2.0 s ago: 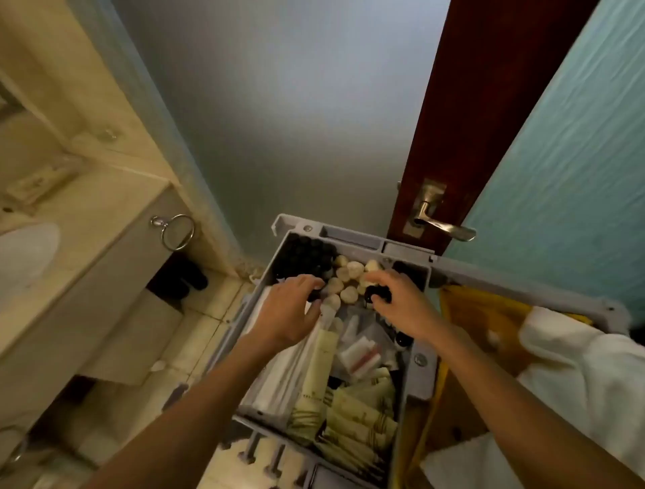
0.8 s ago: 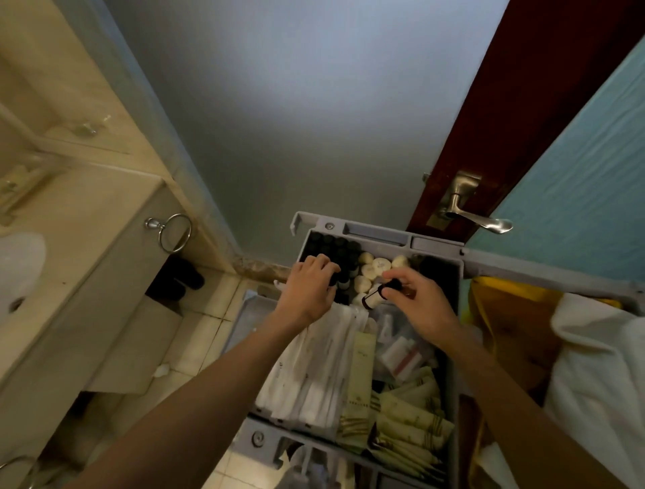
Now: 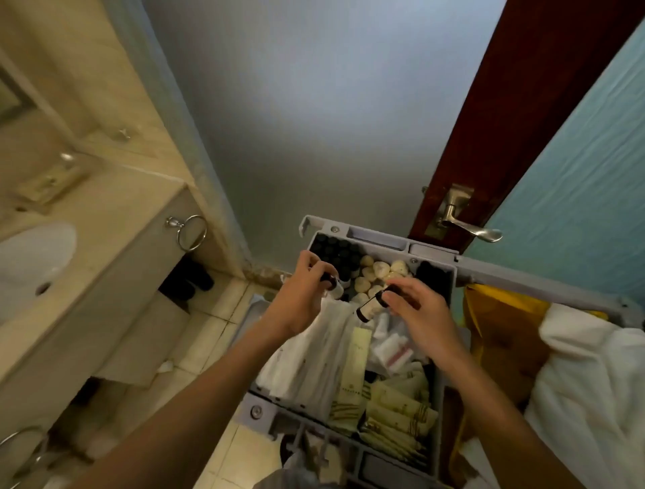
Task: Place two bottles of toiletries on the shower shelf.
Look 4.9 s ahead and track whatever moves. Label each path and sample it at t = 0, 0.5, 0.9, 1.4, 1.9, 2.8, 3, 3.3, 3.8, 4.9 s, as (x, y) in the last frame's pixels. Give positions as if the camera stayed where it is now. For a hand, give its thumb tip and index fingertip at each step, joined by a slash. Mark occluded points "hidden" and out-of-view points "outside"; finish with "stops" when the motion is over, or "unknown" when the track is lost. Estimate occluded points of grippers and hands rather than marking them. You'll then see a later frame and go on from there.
small dark bottle with white label: (332, 285) (249, 371) outside outside outside hidden hidden hidden hidden hidden
small dark bottle with cream label: (377, 305) (304, 346) (173, 449) outside outside hidden hidden hidden hidden hidden
left hand: (322, 284)/(332, 273) (235, 361)/(241, 343) outside outside outside unknown
right hand: (385, 294)/(385, 281) (311, 329)/(302, 321) (154, 442)/(159, 424) outside outside unknown

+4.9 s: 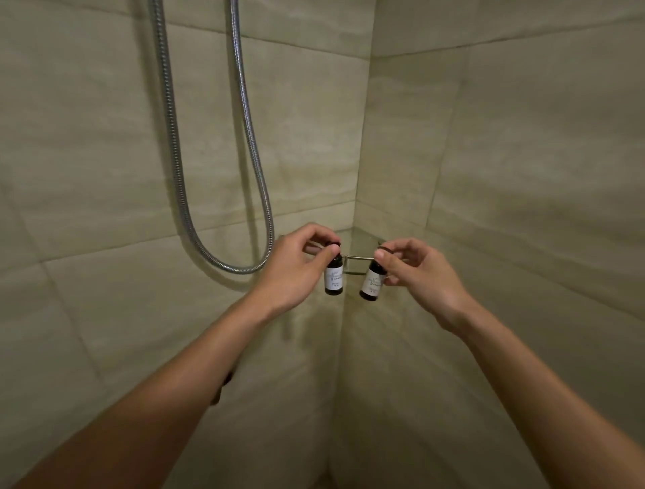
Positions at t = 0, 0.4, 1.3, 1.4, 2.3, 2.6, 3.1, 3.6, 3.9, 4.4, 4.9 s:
small dark bottle with white label: (334, 271) (338, 236) (335, 239) (336, 240) (336, 240) (338, 240) (338, 239) (338, 239) (338, 239) (338, 239) hidden
small dark bottle with cream label: (374, 277) (367, 240) (358, 240) (359, 241) (359, 240) (358, 240) (359, 239) (359, 239) (359, 239) (359, 239) hidden
left hand: (336, 246)/(340, 243) (337, 209)/(342, 205) (337, 218)/(341, 214) (337, 218)/(341, 215) (339, 227)/(345, 212) (340, 227)/(346, 214) (333, 241)/(330, 214) (342, 317)/(345, 287) (394, 385)/(400, 350) outside unknown
right hand: (376, 253)/(379, 252) (369, 215)/(371, 215) (354, 224)/(357, 221) (354, 225)/(357, 221) (362, 217)/(357, 220) (362, 218)/(357, 222) (369, 227)/(372, 216) (385, 325)/(395, 295) (450, 407)/(459, 370) outside unknown

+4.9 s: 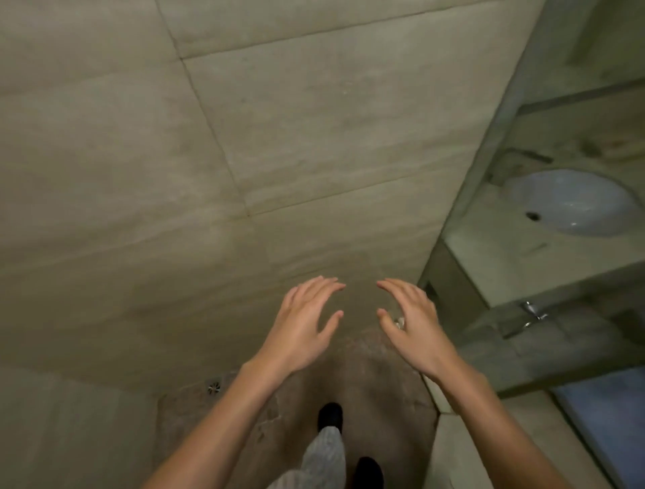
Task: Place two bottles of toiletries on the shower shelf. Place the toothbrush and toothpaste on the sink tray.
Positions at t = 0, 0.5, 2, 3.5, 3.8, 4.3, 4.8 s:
left hand: (340, 311)/(343, 284) (461, 303)/(472, 290) outside outside outside outside outside
right hand: (379, 310)/(377, 284) (499, 318)/(504, 296) outside outside outside outside outside

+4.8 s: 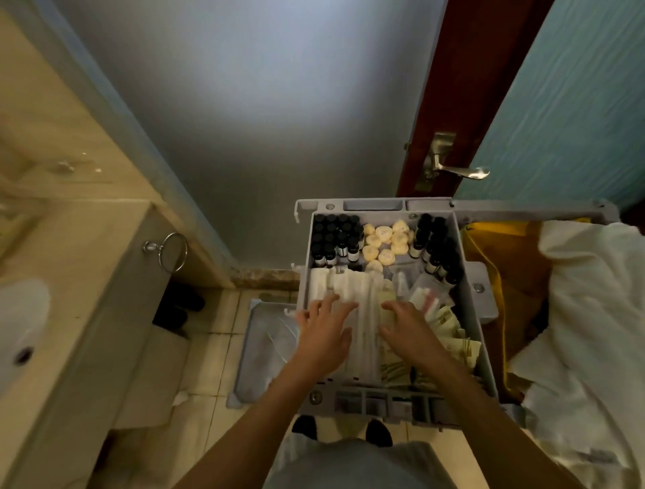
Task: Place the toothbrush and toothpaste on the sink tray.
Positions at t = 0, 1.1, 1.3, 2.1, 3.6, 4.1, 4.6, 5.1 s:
long white toothbrush packet: hidden (343, 306) (346, 300) (247, 360) outside outside outside outside
long pale yellow packet: (387, 315) (393, 316) (389, 310) (304, 327) (23, 343) outside outside outside
left hand: (348, 327)/(357, 298) (343, 323)/(344, 300) (347, 311)/(345, 292) (255, 347)/(246, 344) outside outside outside outside
right hand: (379, 327)/(382, 302) (396, 313)/(394, 281) (396, 303)/(399, 273) (300, 321)/(295, 322) (2, 345)/outside outside outside outside

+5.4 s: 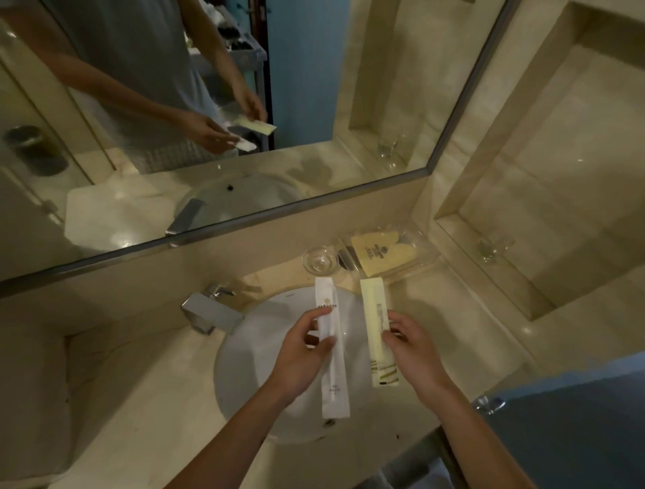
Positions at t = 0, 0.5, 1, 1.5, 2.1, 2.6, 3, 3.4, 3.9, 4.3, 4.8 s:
long white toothbrush packet: (331, 347) (362, 283) (366, 267) (361, 261) stops
long pale yellow packet: (379, 332) (387, 274) (380, 257) (374, 253) (373, 253) (373, 252) (372, 251) (373, 243) (372, 253) stops
left hand: (333, 337)/(334, 311) (359, 275)/(361, 258) (362, 259)/(360, 245) (357, 257)/(357, 239) (369, 257)/(354, 238) (372, 264)/(354, 241) stops
right hand: (387, 337)/(377, 315) (393, 269)/(385, 260) (385, 250)/(379, 244) (379, 246)/(373, 240) (378, 244)/(375, 235) (381, 258)/(373, 240) (375, 255)/(372, 239) (380, 247)/(375, 235) (383, 253)/(378, 237) (381, 260)/(372, 241) (377, 258)/(371, 240)

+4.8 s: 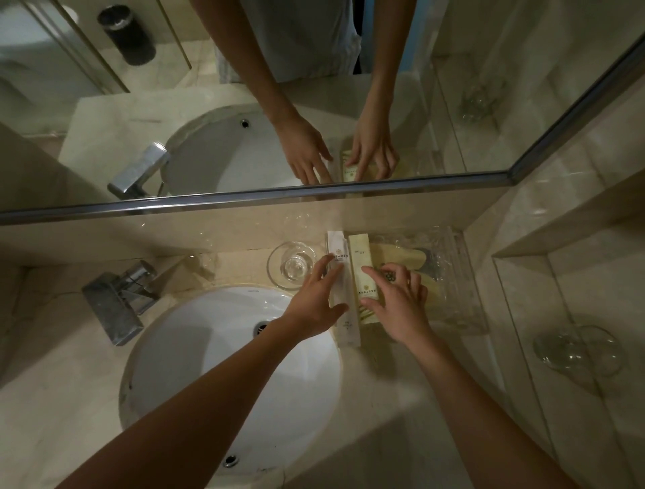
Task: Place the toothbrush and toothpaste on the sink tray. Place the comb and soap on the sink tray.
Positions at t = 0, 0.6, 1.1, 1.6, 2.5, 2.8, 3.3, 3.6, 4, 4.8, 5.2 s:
left hand: (346, 306)/(341, 260) (327, 332)/(326, 283) (241, 406)/(242, 354) outside/(100, 461) outside outside outside outside unknown
right hand: (361, 296)/(365, 265) (365, 319)/(373, 288) (285, 393)/(297, 355) outside outside outside outside outside unknown

